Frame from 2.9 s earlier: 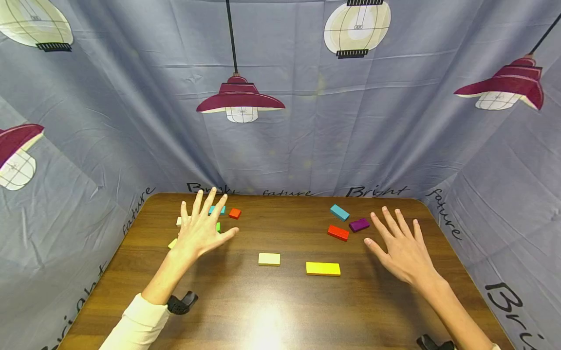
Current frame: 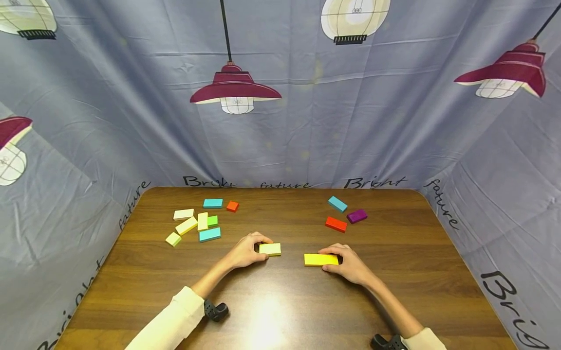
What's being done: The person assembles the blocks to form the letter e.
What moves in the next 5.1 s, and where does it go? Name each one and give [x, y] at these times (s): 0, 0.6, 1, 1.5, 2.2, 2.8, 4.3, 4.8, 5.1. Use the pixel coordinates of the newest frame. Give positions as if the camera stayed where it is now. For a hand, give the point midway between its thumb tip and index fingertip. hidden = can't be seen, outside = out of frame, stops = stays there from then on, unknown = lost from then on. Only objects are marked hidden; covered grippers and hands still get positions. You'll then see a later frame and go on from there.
pale yellow block: [270, 249] [278, 241] [281, 237] [280, 233] stops
long bright yellow block: [321, 260] [321, 260] [321, 259] [322, 259] [312, 241] [306, 234] stops
left hand: [276, 251] [284, 244] [286, 239] [285, 236] [285, 236] [286, 236] [286, 231] [293, 241] unknown
right hand: [325, 261] [326, 262] [325, 262] [326, 261] [318, 242] [311, 235] stops

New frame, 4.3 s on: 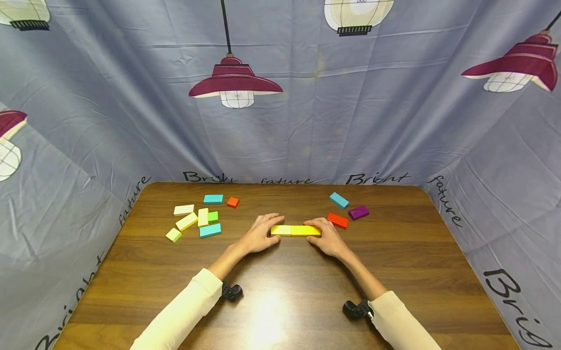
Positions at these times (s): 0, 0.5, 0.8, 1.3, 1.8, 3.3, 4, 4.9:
red rectangular block: [337, 221] [337, 221] [337, 221] [337, 221] [338, 219] [323, 215] [320, 216] [318, 216]
left hand: [287, 228] [294, 238] unknown
right hand: [311, 232] [311, 232] [311, 231] [321, 225] [345, 220] [333, 221] stops

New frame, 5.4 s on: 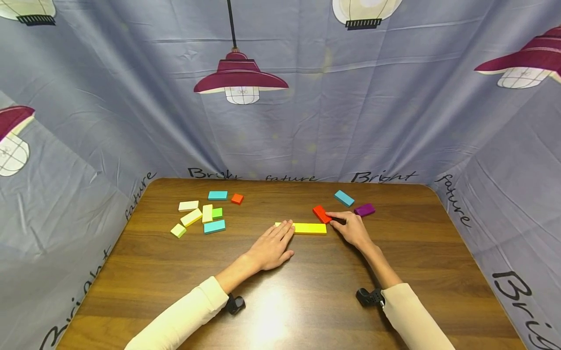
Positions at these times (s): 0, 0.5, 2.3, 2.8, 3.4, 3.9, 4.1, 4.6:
purple block: [365, 210] [365, 210] [362, 213] [364, 210] [359, 213] [336, 206] [330, 203] [316, 198]
right hand: [334, 218] [335, 218] [362, 212] [373, 210] [369, 216] [346, 209] [337, 205] [324, 201]

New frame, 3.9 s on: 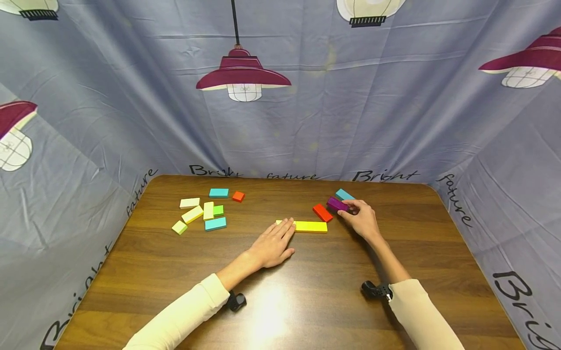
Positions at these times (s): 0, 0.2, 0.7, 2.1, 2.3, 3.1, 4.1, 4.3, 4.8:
purple block: [337, 205] [331, 202] [317, 197] [306, 199] stops
right hand: [347, 207] [339, 204] [326, 199] [315, 201] [315, 202] [315, 203] [316, 203] [320, 199] [356, 196]

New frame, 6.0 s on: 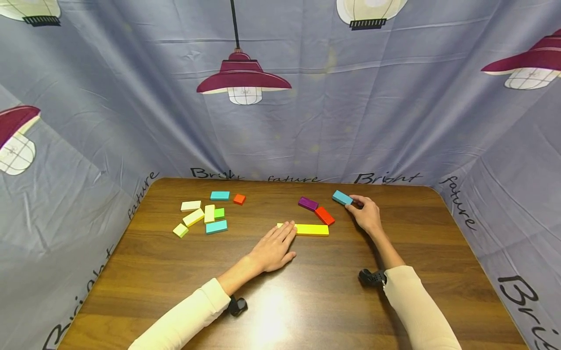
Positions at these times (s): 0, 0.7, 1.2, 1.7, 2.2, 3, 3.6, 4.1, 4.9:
light blue block: [343, 198] [312, 192] [296, 192] [291, 195] [289, 197] stops
right hand: [355, 202] [323, 193] [308, 193] [302, 194] [301, 197] [300, 198] [301, 199] [301, 199] [311, 192]

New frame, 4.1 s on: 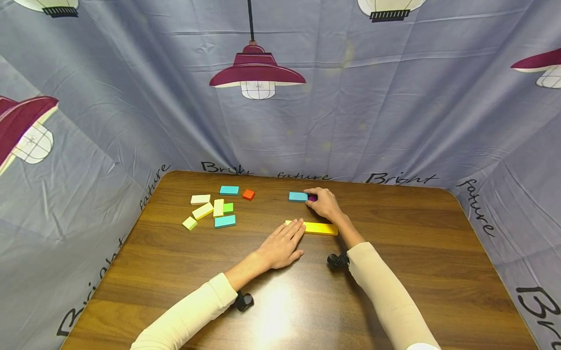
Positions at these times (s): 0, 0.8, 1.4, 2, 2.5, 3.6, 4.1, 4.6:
turquoise block: [225, 221] [225, 221] [225, 221] [225, 221] [225, 221] [226, 221] [226, 226] [259, 207]
right hand: [311, 197] [321, 190] [330, 209] [334, 218] unknown

